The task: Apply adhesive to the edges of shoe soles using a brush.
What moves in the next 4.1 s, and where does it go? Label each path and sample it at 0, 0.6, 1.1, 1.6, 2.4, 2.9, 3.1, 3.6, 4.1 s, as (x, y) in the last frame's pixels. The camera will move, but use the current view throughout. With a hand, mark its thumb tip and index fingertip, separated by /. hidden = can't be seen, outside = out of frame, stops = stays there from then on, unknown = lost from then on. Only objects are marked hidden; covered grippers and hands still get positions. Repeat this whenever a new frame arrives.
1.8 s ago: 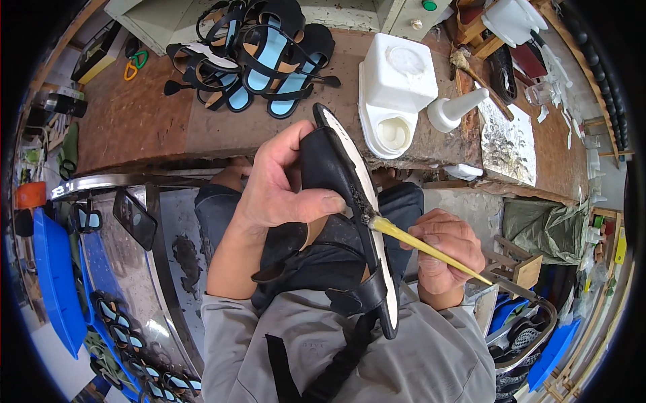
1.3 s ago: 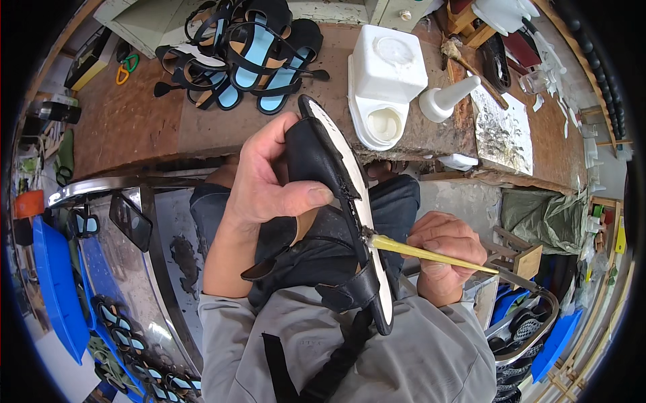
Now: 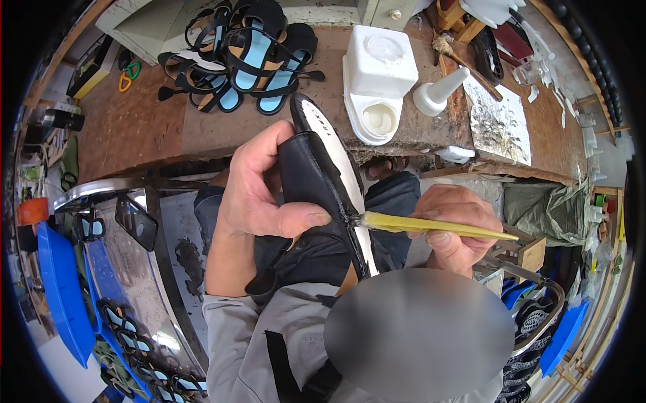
yellow glue brush: (434, 227) (405, 214) (389, 212) (391, 209) (399, 198) (436, 177) (438, 203) (422, 246) (438, 279)
black sandal with white sole: (338, 201) (316, 204) (260, 140) (275, 129) (292, 144) (322, 167) (326, 170) (316, 168) (323, 180)
left hand: (327, 218)/(317, 154) (285, 238)/(296, 140) (200, 176)/(173, 77) (309, 221)/(300, 117) (339, 204)/(330, 202) (349, 252)/(342, 249) (347, 251)/(343, 250) (319, 237)/(340, 231) (325, 247)/(344, 245)
right hand: (430, 238)/(430, 216) (399, 222)/(398, 204) (376, 193)/(363, 201) (374, 195)/(370, 203) (399, 183)/(387, 191) (433, 190)/(431, 163) (431, 220)/(425, 197) (403, 255)/(413, 235) (429, 287)/(430, 273)

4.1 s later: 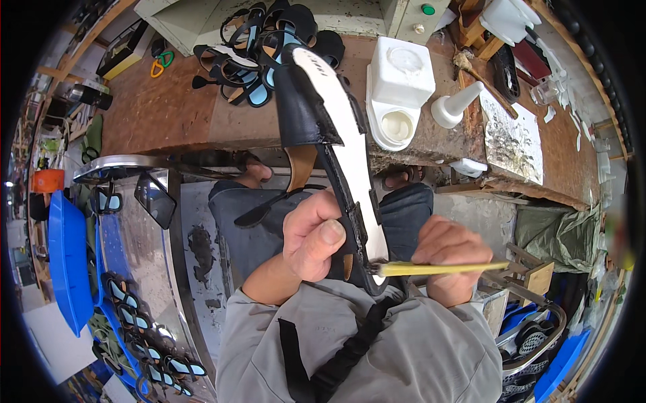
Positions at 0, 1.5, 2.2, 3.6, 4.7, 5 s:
yellow glue brush: (436, 269) (442, 264) (506, 99) (553, 146) (215, 28) (211, 26)
black sandal with white sole: (335, 166) (357, 192) outside hidden hidden hidden
black sandal with blue insole: (185, 366) (185, 366) (185, 366) (185, 366) (185, 366) (174, 345)
black sandal with blue insole: hidden hidden hidden (94, 379) (142, 353) (132, 332)
black sandal with blue insole: hidden hidden hidden hidden (144, 328) (131, 295)
left hand: (331, 224)/(350, 228) (352, 258)/(362, 244) (448, 56)/(437, 41) (488, 90)/(482, 101) (158, 334)/(165, 353) (151, 312)/(153, 329)
right hand: (427, 276)/(429, 262) (436, 253)/(417, 262) (490, 72)/(482, 88) (567, 124)/(550, 116) (214, 14)/(205, 24) (210, 8)/(201, 23)

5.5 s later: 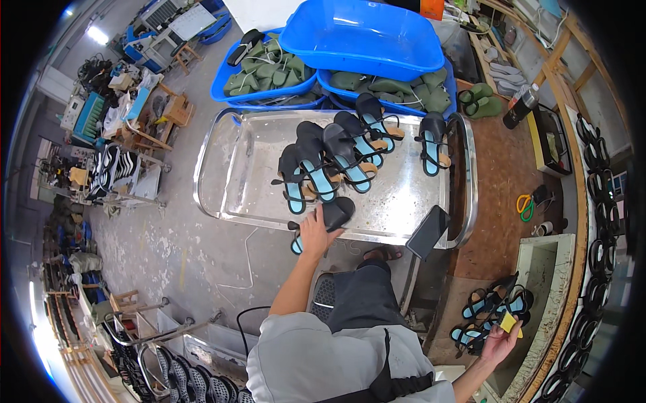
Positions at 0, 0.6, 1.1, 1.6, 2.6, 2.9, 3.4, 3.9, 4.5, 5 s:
yellow glue brush: (510, 323) (507, 332) (468, 401) outside (420, 385) (422, 387) (430, 379) (418, 394) (416, 391) (408, 399)
black sandal with white sole: (501, 292) (501, 292) (501, 292) (499, 294) (368, 366) (371, 368) (380, 364) (409, 335) (413, 346) (403, 372)
black sandal with blue insole: (323, 224) (366, 178) (390, 179) stops
left hand: (340, 230)/(319, 204) (373, 168)/(348, 150) (426, 320)/(433, 316) (494, 299)/(502, 304) (403, 330)/(408, 327) (384, 370)/(379, 374) (400, 358)/(388, 368) (432, 334)/(425, 343) (435, 344)/(426, 353) (425, 371)/(414, 380)
right hand: (520, 325)/(516, 316) (515, 333)/(510, 325) outside/(475, 399) outside (418, 383)/(432, 382) (420, 384)/(432, 384) (428, 375)/(441, 379) (419, 392)/(421, 390) (418, 389)/(418, 388) (408, 395)/(413, 396)

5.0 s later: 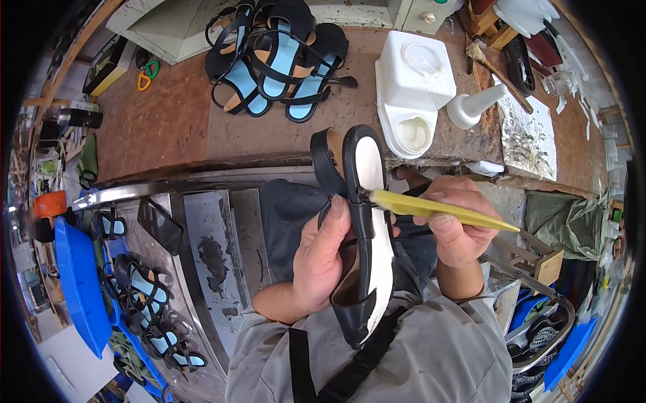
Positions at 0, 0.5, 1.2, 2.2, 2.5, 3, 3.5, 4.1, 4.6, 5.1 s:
yellow glue brush: (440, 211) (456, 289) (475, 265) (438, 301) (439, 311) (454, 318) (449, 313) (454, 290) (440, 312) (449, 325)
black sandal with white sole: (363, 237) (381, 341) (391, 343) (353, 367) (350, 370) (361, 400) (363, 390) outside outside outside
left hand: (334, 195)/(381, 204) (350, 233)/(394, 226) (350, 230)/(388, 222) (327, 207)/(381, 200) (325, 205)/(377, 196) (332, 218)/(382, 202) (323, 221)/(371, 204) (320, 235)/(372, 209) (298, 237)/(354, 215) (281, 262)/(337, 237)
right hand: (426, 215)/(430, 194) (445, 297)/(450, 280) (475, 276)/(476, 256) (425, 303)/(436, 294) (425, 316)/(435, 305) (447, 332)/(449, 311) (438, 325)/(442, 304) (441, 297)/(447, 277) (431, 324)/(434, 306) (428, 346)/(433, 320)

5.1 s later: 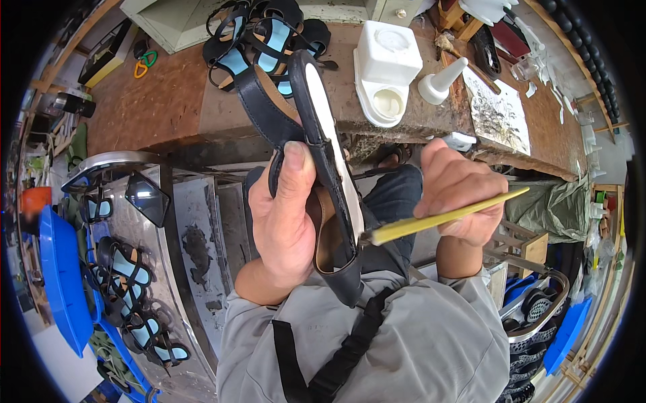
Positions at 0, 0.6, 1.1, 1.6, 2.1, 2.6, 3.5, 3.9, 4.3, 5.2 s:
yellow glue brush: (444, 217) (420, 174) (407, 162) (390, 175) (412, 117) (429, 118) (436, 229) (441, 250) (443, 253) (451, 222)
black sandal with white sole: (325, 179) (257, 135) (319, 70) (293, 114) (299, 109) (307, 116) (334, 170) (340, 173) (342, 168) (343, 167)
left hand: (278, 148)/(326, 142) (195, 125)/(217, 98) (246, 198)/(209, 170) (326, 165)/(325, 155) (326, 131)/(322, 130) (323, 145)/(320, 152) (347, 237)/(341, 233) (350, 229)/(350, 226) (351, 217)/(350, 218) (358, 250)/(344, 248)
right hand: (429, 244)/(426, 215) (417, 154)/(403, 160) (400, 134)/(395, 137) (375, 152)/(369, 164) (403, 116)/(402, 114) (423, 114)/(420, 116) (425, 241)/(427, 219) (427, 259)/(433, 238) (432, 266)/(437, 246) (440, 239)/(440, 222)

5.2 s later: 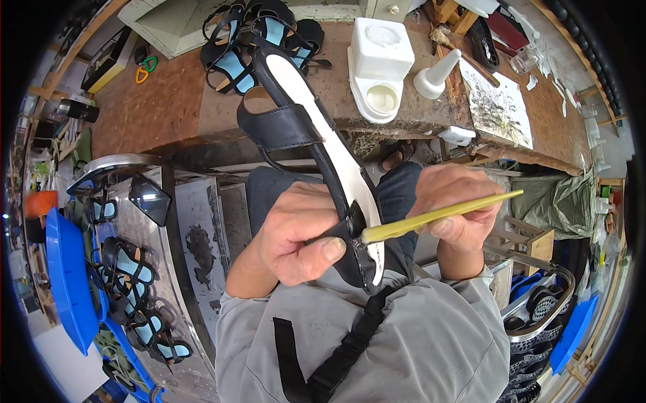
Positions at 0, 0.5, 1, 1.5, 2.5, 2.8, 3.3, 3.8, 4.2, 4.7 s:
yellow glue brush: (439, 215) (430, 239) (405, 207) (401, 148) (405, 109) (417, 112) (408, 120) (428, 165) (440, 205) (444, 177)
black sandal with white sole: (325, 161) (307, 164) (295, 151) (295, 182) (319, 138) (330, 134) (342, 143) (359, 162) (369, 169) (369, 183)
left hand: (341, 244)/(329, 243) (311, 240)/(324, 234) (267, 204)/(282, 203) (230, 163)/(268, 164) (298, 138)/(311, 122) (310, 135)/(324, 118) (327, 160)/(341, 132) (339, 176)/(362, 142) (357, 184)/(367, 145) (345, 213)/(368, 135)
right hand: (428, 233)/(428, 215) (420, 258)/(415, 239) (397, 217)/(392, 194) (377, 129)/(370, 140) (395, 109)/(394, 107) (406, 111)/(404, 113) (401, 125)/(402, 111) (418, 173)/(422, 157) (429, 214)/(433, 195) (444, 180)/(436, 168)

